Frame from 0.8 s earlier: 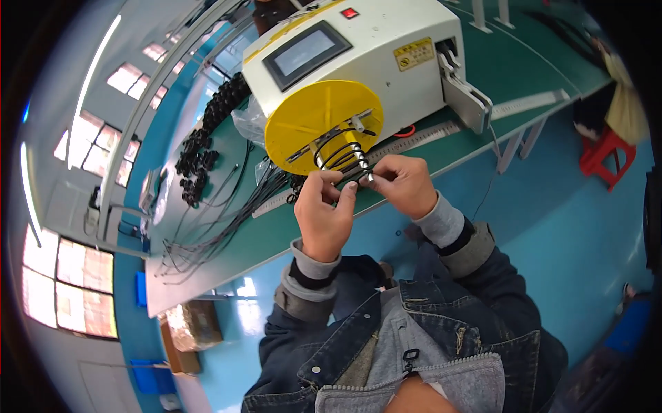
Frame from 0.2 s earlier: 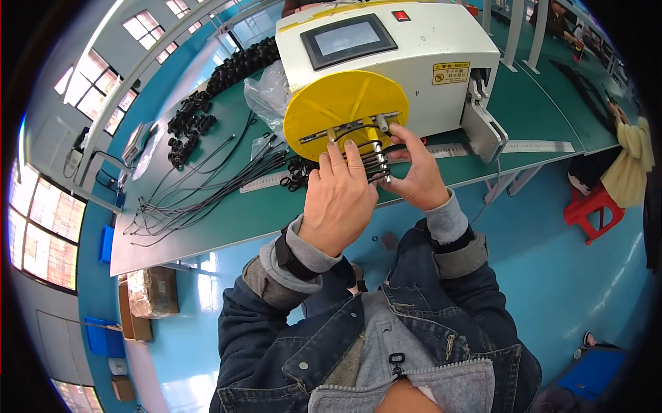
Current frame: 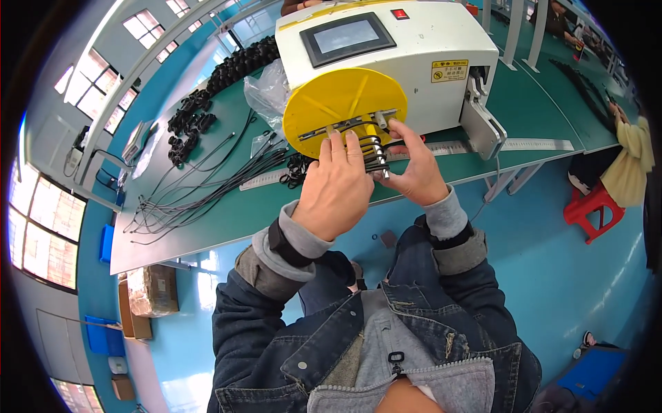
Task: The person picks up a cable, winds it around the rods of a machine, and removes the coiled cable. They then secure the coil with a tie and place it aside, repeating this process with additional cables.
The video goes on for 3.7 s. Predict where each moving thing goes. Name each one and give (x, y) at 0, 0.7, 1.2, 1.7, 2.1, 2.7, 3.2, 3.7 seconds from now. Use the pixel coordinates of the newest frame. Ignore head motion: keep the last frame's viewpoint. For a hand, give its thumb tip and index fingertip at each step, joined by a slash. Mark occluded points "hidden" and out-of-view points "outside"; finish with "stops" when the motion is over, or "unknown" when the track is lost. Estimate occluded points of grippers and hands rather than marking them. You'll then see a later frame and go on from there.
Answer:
coiled black cable: (367, 151) (372, 159) (387, 181) (357, 232) (357, 234) (365, 241) (355, 246) (358, 258)
left hand: (366, 179)/(343, 136) (374, 171)/(356, 161) (384, 195)/(370, 188) (360, 235)/(371, 216) (368, 231)/(369, 236) (374, 259)/(364, 254) (366, 255)/(358, 266) (362, 274)/(355, 275)
right hand: (374, 175)/(393, 119) (367, 174)/(386, 143) (373, 184)/(388, 176) (362, 219)/(370, 211) (358, 224)/(366, 214) (357, 238)/(364, 227) (362, 244)/(357, 236) (360, 257)/(356, 247)

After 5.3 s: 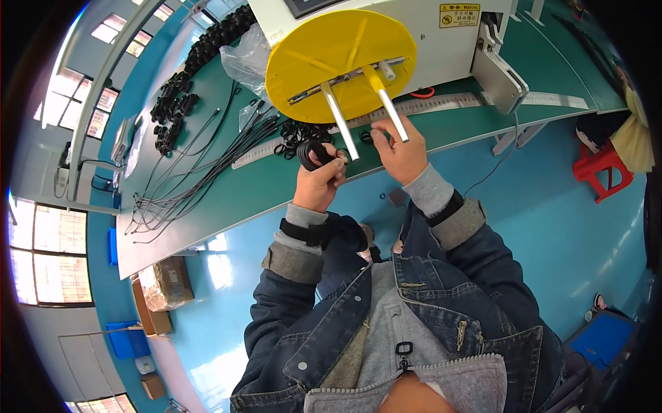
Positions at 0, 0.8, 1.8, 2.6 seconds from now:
coiled black cable: (314, 156) (355, 197) (362, 212) (366, 215)
small black tie: hidden (378, 222) (378, 200) hidden
left hand: (340, 160)/(332, 154) (373, 217)/(370, 205) (384, 242)/(383, 208) (375, 245)/(385, 225)
right hand: (368, 140)/(375, 137) (387, 218)/(375, 216) (393, 195)/(387, 191) (365, 170)/(368, 184)

